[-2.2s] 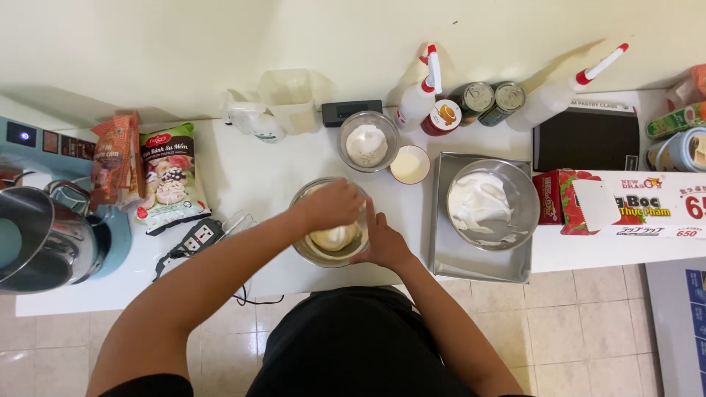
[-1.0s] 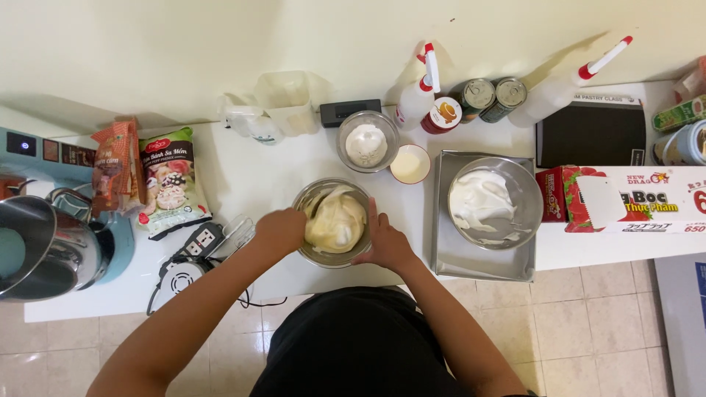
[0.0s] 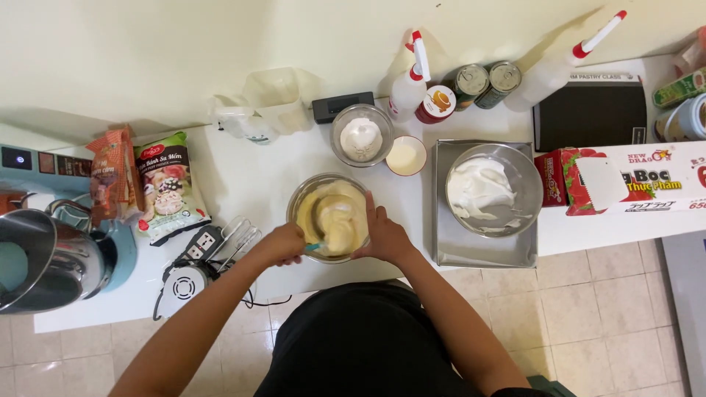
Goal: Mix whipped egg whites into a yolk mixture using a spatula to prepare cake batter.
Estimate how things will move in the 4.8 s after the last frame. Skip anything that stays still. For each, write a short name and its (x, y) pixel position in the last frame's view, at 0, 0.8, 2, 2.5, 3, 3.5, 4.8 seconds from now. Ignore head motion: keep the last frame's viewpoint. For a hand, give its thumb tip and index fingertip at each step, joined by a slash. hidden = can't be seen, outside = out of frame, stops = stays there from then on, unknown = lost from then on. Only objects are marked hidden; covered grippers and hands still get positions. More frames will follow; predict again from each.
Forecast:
teal-handled spatula: (316, 246) (299, 226) (333, 232) (335, 193) (310, 227) (359, 204) (306, 246)
left hand: (301, 252)/(300, 253) (284, 228)/(282, 235) (325, 240)/(327, 240) (317, 193)/(317, 199) (300, 244)/(302, 233) (344, 197)/(343, 201) (299, 246)/(289, 249)
right hand: (350, 257)/(370, 194) (348, 256)/(371, 194) (353, 259)/(369, 194) (354, 259)/(368, 195) (353, 257)/(368, 193) (370, 217)/(368, 195) (371, 219)/(369, 196)

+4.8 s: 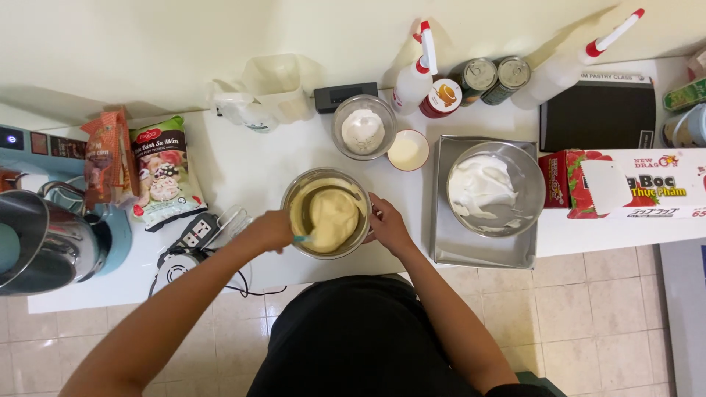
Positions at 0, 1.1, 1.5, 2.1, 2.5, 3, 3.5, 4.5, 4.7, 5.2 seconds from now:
teal-handled spatula: (303, 238) (331, 240) (317, 199) (312, 219) (343, 199) (318, 219) (346, 188) (354, 191) (297, 204) (311, 208)
left hand: (296, 237)/(286, 240) (321, 248)/(323, 243) (296, 214)/(301, 214) (300, 235)/(302, 228) (323, 199)/(322, 203) (306, 232)/(306, 224) (326, 190)/(330, 190) (344, 189)/(340, 193) (279, 192)/(280, 200) (297, 220)/(299, 219)

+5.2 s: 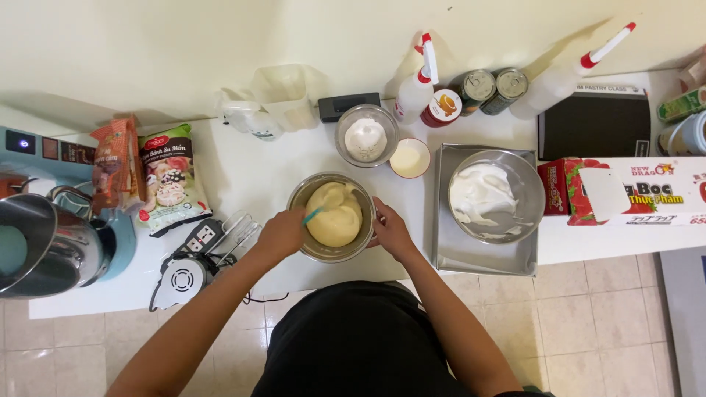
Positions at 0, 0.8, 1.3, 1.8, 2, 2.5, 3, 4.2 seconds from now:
teal-handled spatula: (314, 213) (315, 206) (324, 226) (328, 184) (300, 239) (319, 208) (295, 218) (307, 208)
left hand: (301, 225)/(302, 224) (285, 228)/(292, 221) (315, 238)/(315, 231) (317, 187)/(314, 190) (290, 235)/(286, 240) (302, 215)/(301, 218) (280, 207)/(283, 212) (288, 225)/(290, 226)

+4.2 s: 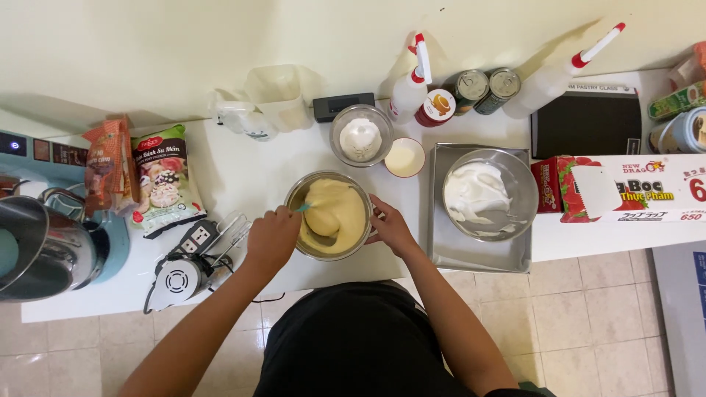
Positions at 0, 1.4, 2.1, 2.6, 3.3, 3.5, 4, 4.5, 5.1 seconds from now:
teal-handled spatula: (304, 207) (273, 242) (258, 237) (258, 236) (261, 230) (263, 230) (265, 231) (270, 233) (286, 207)
small steel flour bowl: (361, 136) (343, 133) (307, 196) (293, 206) (304, 208) (318, 205) (321, 197) (351, 136) (351, 136)
left hand: (285, 225)/(287, 226) (256, 267)/(256, 271) (246, 261)/(246, 254) (247, 260)/(247, 254) (242, 255)/(246, 254) (244, 255)/(246, 255) (247, 254)/(250, 253) (255, 257)/(257, 253) (268, 232)/(271, 230)
right hand: (371, 218)/(372, 195) (360, 157)/(358, 151) (309, 230)/(323, 239) (292, 242)/(302, 248) (301, 244)/(311, 251) (333, 237)/(339, 245) (325, 231)/(331, 232) (373, 149)/(370, 148) (348, 195)/(353, 190)

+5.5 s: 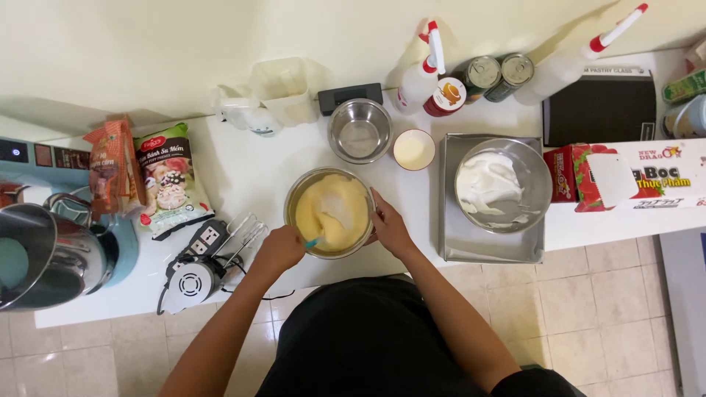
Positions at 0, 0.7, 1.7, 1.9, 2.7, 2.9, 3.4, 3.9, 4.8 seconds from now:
teal-handled spatula: (312, 243) (301, 235) (321, 195) (308, 226) (309, 206) (317, 248) (335, 208) (308, 247) (313, 193)
left hand: (300, 246)/(298, 252) (285, 232)/(282, 238) (300, 185)/(301, 191) (293, 233)/(288, 236) (294, 216)/(291, 225) (303, 256)/(305, 253) (312, 214)/(316, 216) (293, 252)/(298, 249) (296, 191)/(295, 199)
right hand: (371, 214)/(370, 189) (354, 253)/(374, 189) (384, 219)/(378, 189) (385, 221)/(380, 190) (363, 256)/(377, 191) stops

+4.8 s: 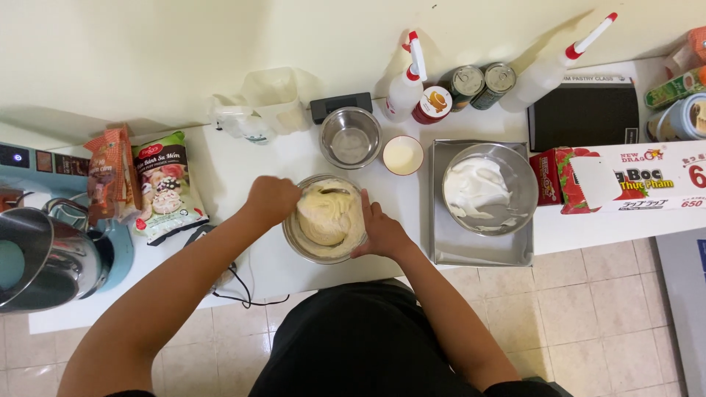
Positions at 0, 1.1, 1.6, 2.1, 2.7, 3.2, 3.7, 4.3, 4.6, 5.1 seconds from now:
teal-handled spatula: (302, 194) hidden (327, 261) (303, 217) (317, 243) (327, 212) (292, 240) (300, 225) (297, 234) (292, 249)
left hand: (286, 192)/(285, 200) (321, 179)/(318, 185) (321, 273)/(321, 273) (283, 232)/(290, 227) (303, 249)/(307, 242) (311, 216)/(310, 221) (281, 240)/(279, 241) (289, 234)/(291, 229) (333, 215)/(328, 219) (287, 253)/(287, 253)
right hand: (351, 258)/(365, 192) (369, 216)/(366, 191) (369, 218)/(367, 193) (355, 229)/(370, 183) (353, 252)/(368, 188) (352, 254)/(364, 188) (351, 256)/(364, 190) (350, 256)/(363, 188) (365, 217)/(360, 191) (371, 216)/(369, 194)

